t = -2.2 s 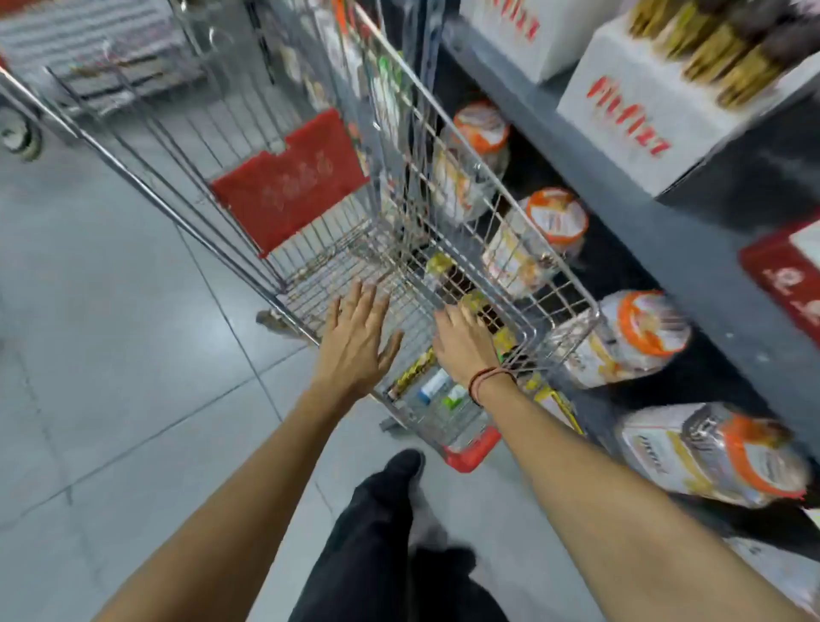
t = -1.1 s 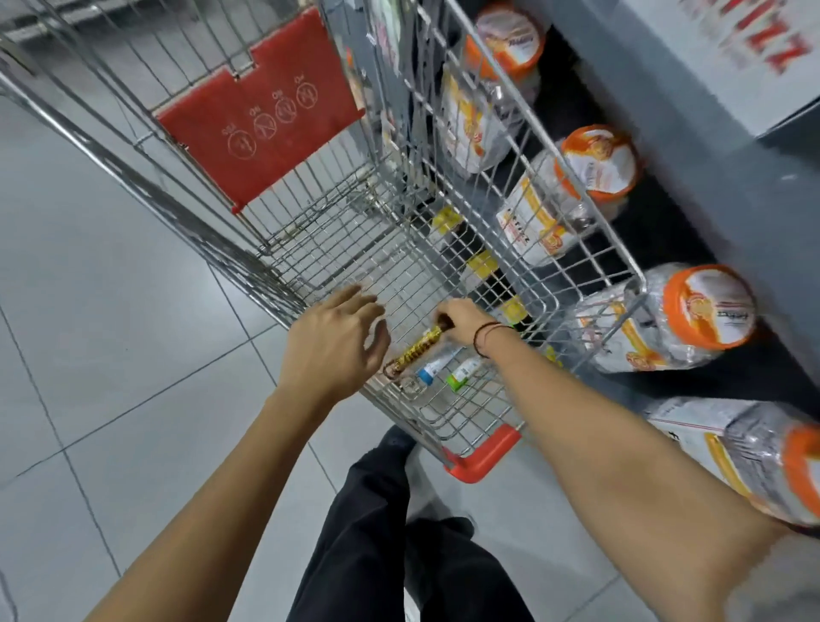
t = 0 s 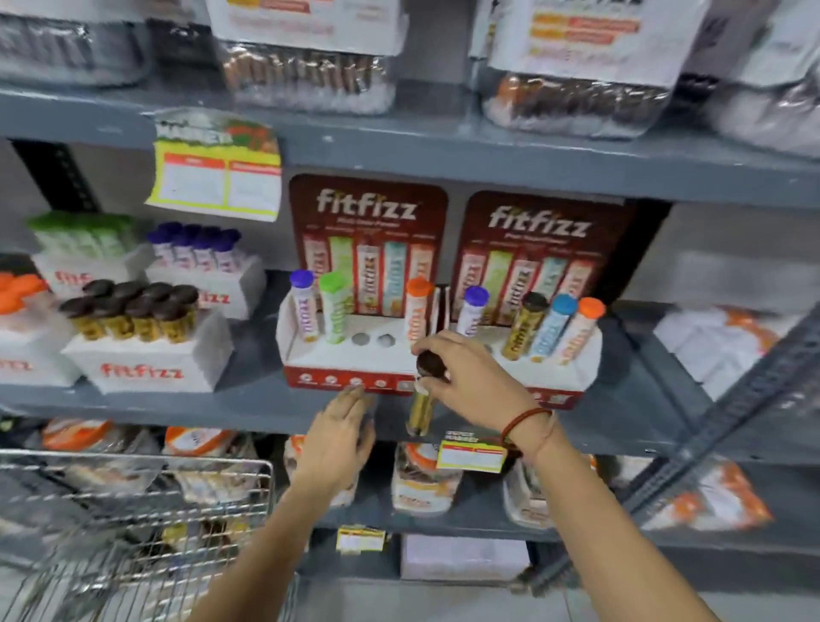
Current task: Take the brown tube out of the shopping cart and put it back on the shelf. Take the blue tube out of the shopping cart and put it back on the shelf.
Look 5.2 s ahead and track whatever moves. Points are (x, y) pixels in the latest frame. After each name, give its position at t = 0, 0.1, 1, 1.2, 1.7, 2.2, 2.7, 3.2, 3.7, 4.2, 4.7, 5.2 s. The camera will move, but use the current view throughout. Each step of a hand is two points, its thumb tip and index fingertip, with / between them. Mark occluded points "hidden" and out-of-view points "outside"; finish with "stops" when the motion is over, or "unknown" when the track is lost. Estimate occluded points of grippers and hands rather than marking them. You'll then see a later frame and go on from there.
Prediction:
brown tube with dark cap: (424, 392) (455, 388) (376, 311) (364, 298) (362, 298) (360, 308) stops
blue tube with blue cap: outside outside outside outside outside outside outside outside outside (235, 610) (225, 592) (213, 529)
left hand: (369, 422)/(366, 405) (392, 423)/(385, 405) (346, 418)/(333, 409) (345, 421)/(332, 409) (342, 424)/(333, 406) (341, 430)/(335, 403) (336, 425)/(331, 398) (189, 469)/(178, 443) outside outside outside outside
right hand: (420, 372)/(409, 344) (449, 367)/(437, 339) (365, 280)/(378, 270) (361, 267)/(376, 272) (356, 262)/(374, 269) (349, 290)/(362, 288) (347, 293)/(368, 289) (239, 379)/(246, 368) outside/(186, 621) outside outside (222, 521)/(204, 500)

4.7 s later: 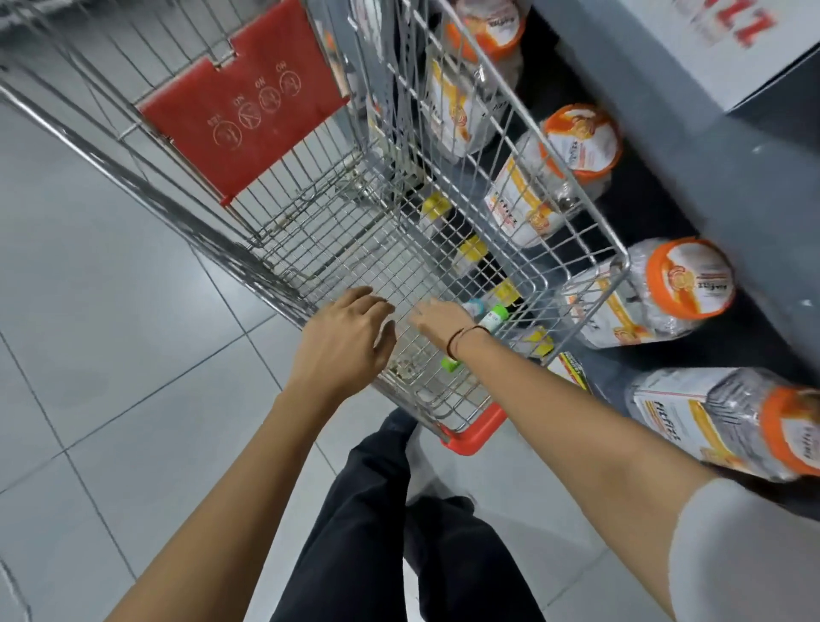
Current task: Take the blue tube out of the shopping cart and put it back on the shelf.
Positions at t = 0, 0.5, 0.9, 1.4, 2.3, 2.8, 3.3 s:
blue tube with blue cap: (470, 312) (558, 284) outside outside outside outside outside
left hand: (393, 323)/(389, 313) (436, 307)/(443, 289) (764, 331)/(746, 306) outside outside outside outside
right hand: (435, 319)/(414, 312) (585, 291)/(581, 248) outside unknown

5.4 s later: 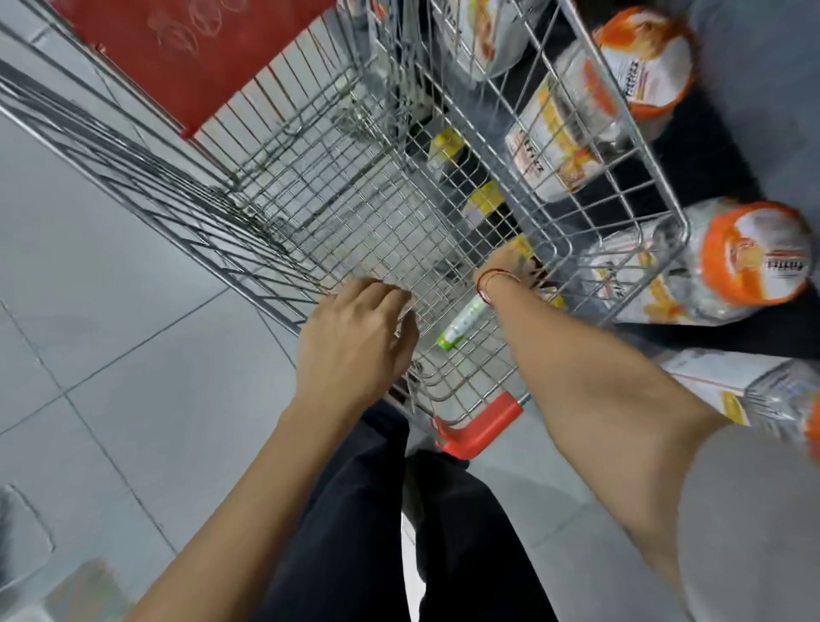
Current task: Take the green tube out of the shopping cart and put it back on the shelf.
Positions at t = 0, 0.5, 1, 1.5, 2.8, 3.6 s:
green tube with green cap: (465, 319) (450, 322) (589, 258) outside hidden hidden
left hand: (407, 314)/(401, 304) (408, 315)/(402, 308) (434, 317)/(431, 298) outside outside outside
right hand: (483, 265)/(498, 264) (461, 275)/(475, 267) (606, 254)/(629, 216) unknown

